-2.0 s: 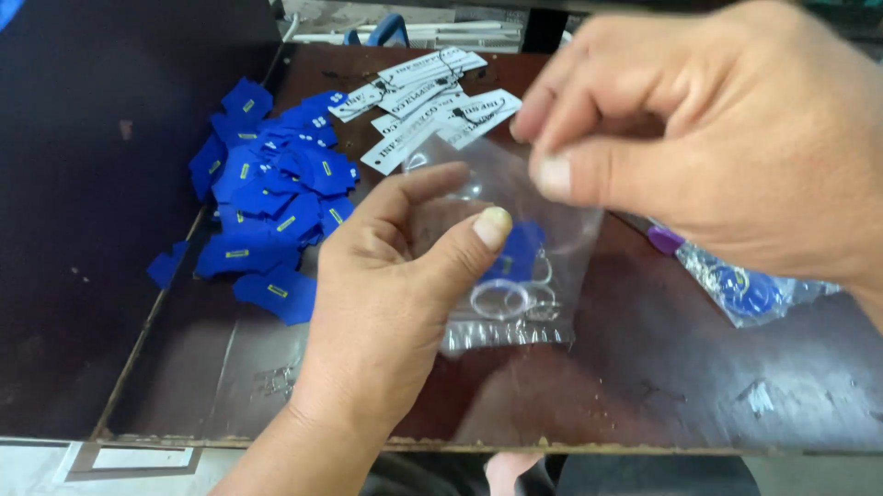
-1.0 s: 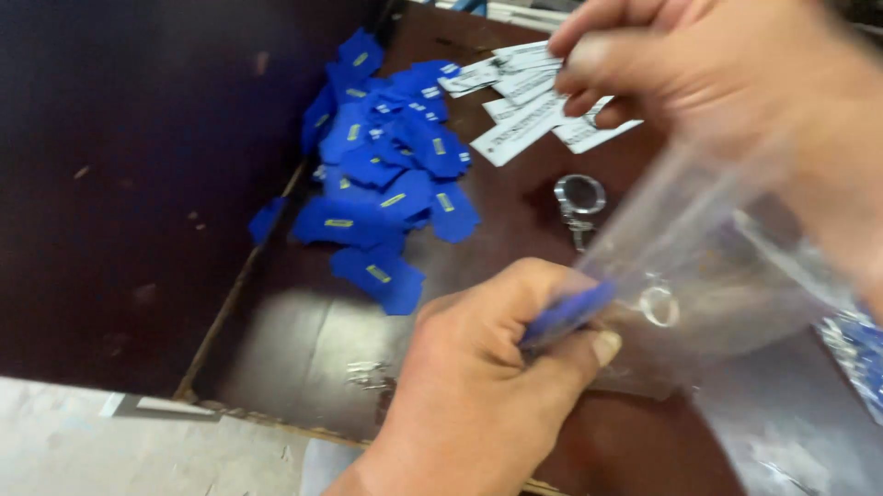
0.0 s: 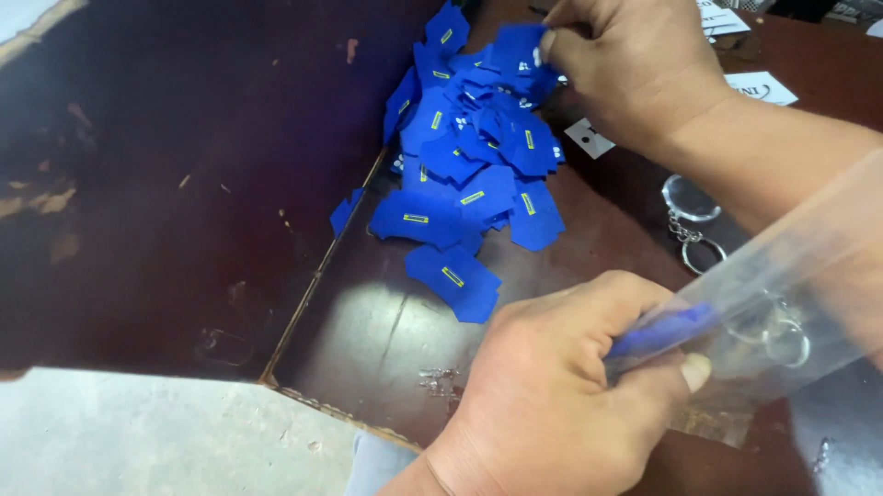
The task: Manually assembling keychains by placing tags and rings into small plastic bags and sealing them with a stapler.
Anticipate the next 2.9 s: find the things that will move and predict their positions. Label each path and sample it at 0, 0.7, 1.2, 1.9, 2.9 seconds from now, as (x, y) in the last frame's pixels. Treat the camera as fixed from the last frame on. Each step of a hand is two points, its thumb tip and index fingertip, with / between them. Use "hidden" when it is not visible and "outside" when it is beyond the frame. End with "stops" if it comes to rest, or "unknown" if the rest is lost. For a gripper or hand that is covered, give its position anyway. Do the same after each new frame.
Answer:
clear plastic bag with keychain parts: (766, 310) (796, 278) (753, 276) (849, 276) outside
blue tag with white dots: (521, 55) (570, 106) outside outside outside
left hand: (693, 364)/(685, 337) (682, 354)/(666, 341) (693, 324)/(695, 372) (754, 253)/(753, 329) (833, 269)/(837, 276)
right hand: (554, 47)/(543, 56) (583, 128)/(605, 100) outside outside outside

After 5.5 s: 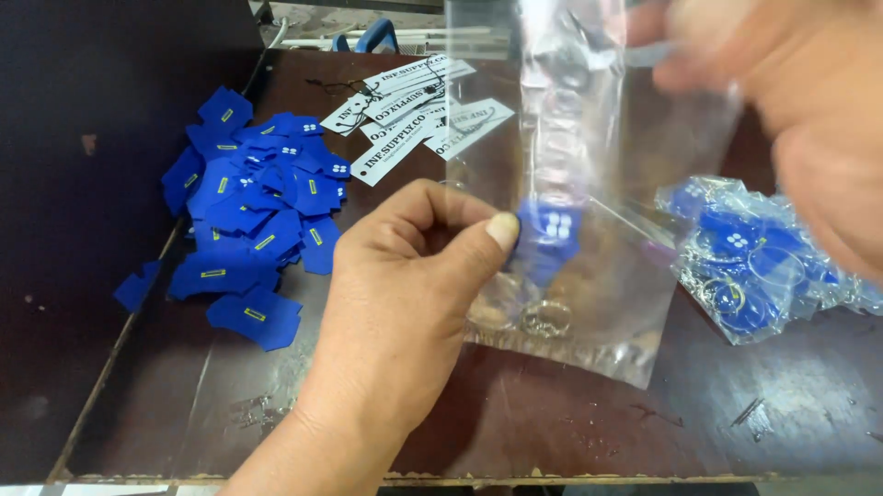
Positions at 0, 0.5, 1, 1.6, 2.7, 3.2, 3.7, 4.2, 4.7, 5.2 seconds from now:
clear plastic bag with keychain parts: (573, 200) (562, 181) (534, 206) (537, 265) (597, 317) (600, 324) (605, 317) (598, 325) (616, 360) (707, 401)
blue tag with white dots: (548, 237) (545, 209) (525, 249) (541, 270) (582, 296) (581, 312) (591, 319) (587, 320) (609, 356) (676, 346)
left hand: (506, 217)/(493, 237) (499, 171)/(498, 200) (500, 188)/(514, 211) (533, 216)/(538, 237) (600, 298)/(588, 263) (562, 269)/(565, 298) (589, 274)/(535, 321) (568, 287)/(561, 325) (571, 322)/(590, 331) (614, 304)/(652, 280)
right hand: outside (622, 169)/(581, 190) (582, 221)/(554, 221) (585, 273)/(565, 216) (599, 230)/(592, 235) (589, 245)/(577, 240) (602, 235)/(580, 237) (604, 264)/(589, 265) (609, 276)/(601, 274) (685, 278)/(668, 274)

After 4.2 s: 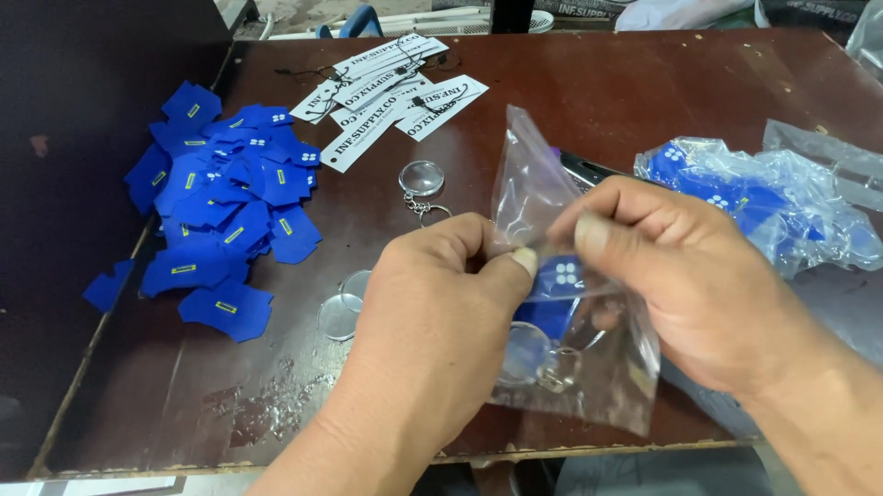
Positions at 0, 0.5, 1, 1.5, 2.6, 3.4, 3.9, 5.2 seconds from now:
clear plastic bag with keychain parts: (563, 296) (581, 330) (660, 363) (572, 313) (575, 321) (573, 322) (593, 346) (468, 270)
blue tag with white dots: (552, 292) (574, 327) (629, 310) (565, 310) (573, 287) (553, 301) (582, 301) (442, 259)
left hand: (529, 260)/(520, 298) (530, 294)/(549, 302) (562, 271)/(601, 243) (512, 297)/(541, 245) (531, 219)/(548, 198) (531, 244)/(535, 273) (543, 245)/(554, 218) (414, 212)/(416, 232)
right hand: (570, 235)/(555, 237) (575, 247)/(566, 245) (640, 240)/(620, 237) (591, 258)/(560, 165) (589, 221)/(570, 198) (579, 230)/(569, 227) (609, 235)/(592, 214) (580, 228)/(596, 178)

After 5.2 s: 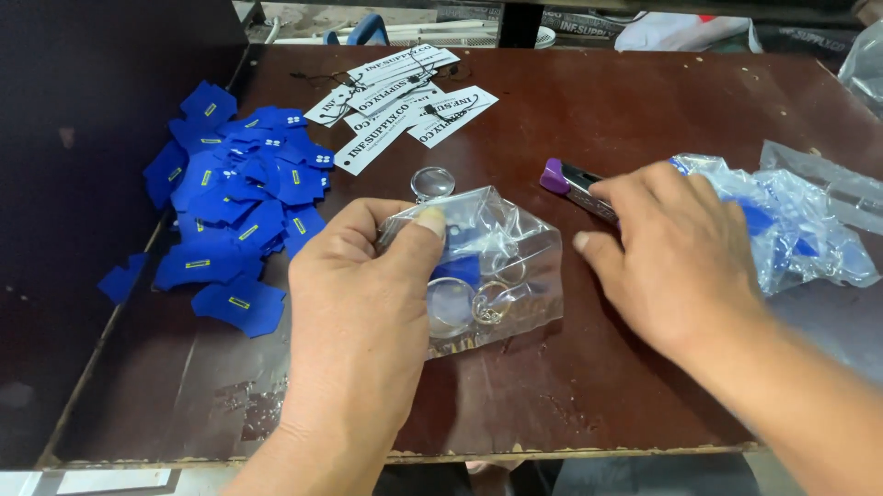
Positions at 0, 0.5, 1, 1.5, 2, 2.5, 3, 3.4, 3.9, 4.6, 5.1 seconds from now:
clear plastic bag with keychain parts: (483, 273) (498, 283) (543, 294) (562, 307) (583, 326) (602, 345) (597, 341) (608, 358) (542, 265) (622, 188) (622, 188)
blue tag with white dots: (458, 262) (477, 277) (524, 291) hidden hidden hidden hidden hidden (520, 258) (620, 185) (620, 185)
purple and metal stapler: (590, 193) (584, 171) (662, 149) (637, 152) (627, 178) (633, 198) (623, 204) (603, 216) (598, 217) stops
clear plastic bag: (825, 172) (825, 172) (825, 172) (825, 172) (825, 172) (825, 172) (825, 172) (825, 172) (810, 176) (801, 178) (824, 183)
left hand: (432, 215)/(433, 235) (456, 234)/(464, 248) (509, 241)/(518, 265) (537, 251)/(539, 278) (561, 267)/(562, 283) (590, 281)/(589, 298) (591, 285)/(590, 313) (589, 293)/(587, 318) (499, 219)/(499, 233) (640, 272)/(634, 229) (666, 305)/(649, 241)
right hand: (586, 237)/(602, 189) (603, 176)/(601, 166) (672, 113)/(646, 129) (595, 137)/(628, 140) (594, 146)/(633, 181) (636, 134)/(614, 205) (620, 147)/(600, 211) (592, 160)/(589, 222) (588, 178)/(562, 157) (838, 201)/(828, 180) (868, 168)/(868, 162)

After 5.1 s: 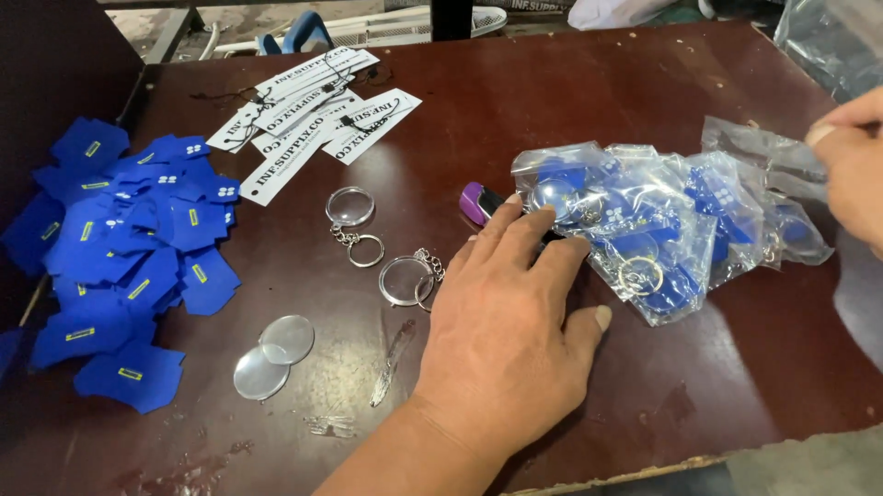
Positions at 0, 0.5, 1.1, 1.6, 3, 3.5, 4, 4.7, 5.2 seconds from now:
purple and metal stapler: (513, 223) (464, 251) stops
clear plastic bag: (766, 154) (825, 61) (488, 341) (474, 443) (483, 387) (497, 312) (501, 372) (446, 371) (261, 311)
left hand: (599, 316)/(577, 247) (582, 309)/(559, 221) (410, 299)/(407, 315) (407, 360)/(446, 353) (401, 392)/(399, 430) (442, 338)/(414, 366) (456, 366)/(445, 363) (439, 449)/(419, 328) (340, 347)/(324, 285)
right hand: (808, 135)/(808, 128) (834, 65)/(825, 80) (537, 260)/(499, 273) (513, 306)/(503, 327) (501, 381)/(459, 370) (506, 358)/(469, 313) (500, 440)/(449, 366) (407, 493)/(375, 418) (353, 169)/(323, 148)

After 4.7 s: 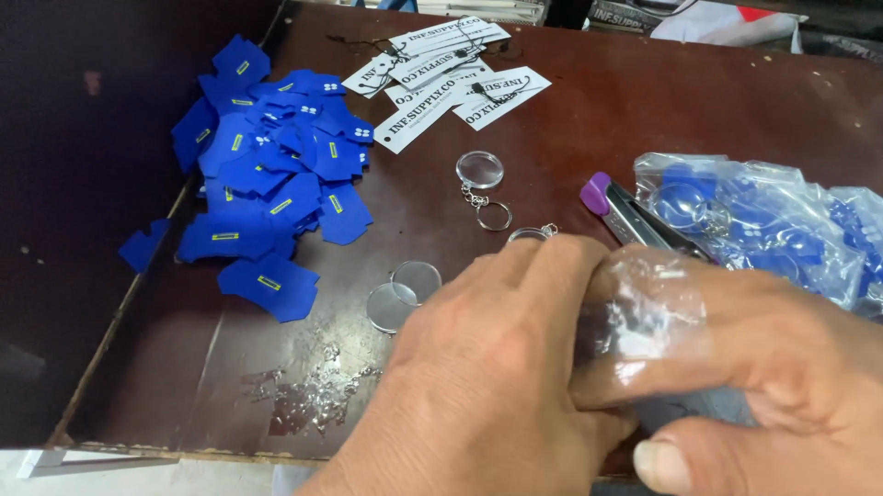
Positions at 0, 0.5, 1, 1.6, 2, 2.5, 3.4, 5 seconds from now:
clear plastic bag: (648, 324) (476, 232) (479, 224) (553, 216) (639, 293) (720, 317) (705, 277) (603, 259)
clear round keychain with ring: (480, 185) (480, 185) (504, 166) (733, 38) (833, 142) (806, 217) hidden (588, 351)
left hand: (596, 403)/(595, 284) (540, 281)/(504, 226) (540, 279)/(515, 200) (626, 286)/(565, 202) (689, 373)/(634, 265) (790, 406)/(698, 302) (805, 350)/(729, 257) (614, 301)/(613, 263)
right hand: (662, 417)/(555, 357) (530, 123)/(496, 100) (493, 176)/(499, 155) (771, 8)/outside (821, 99)/(791, 81) (821, 212)/(847, 148) unknown

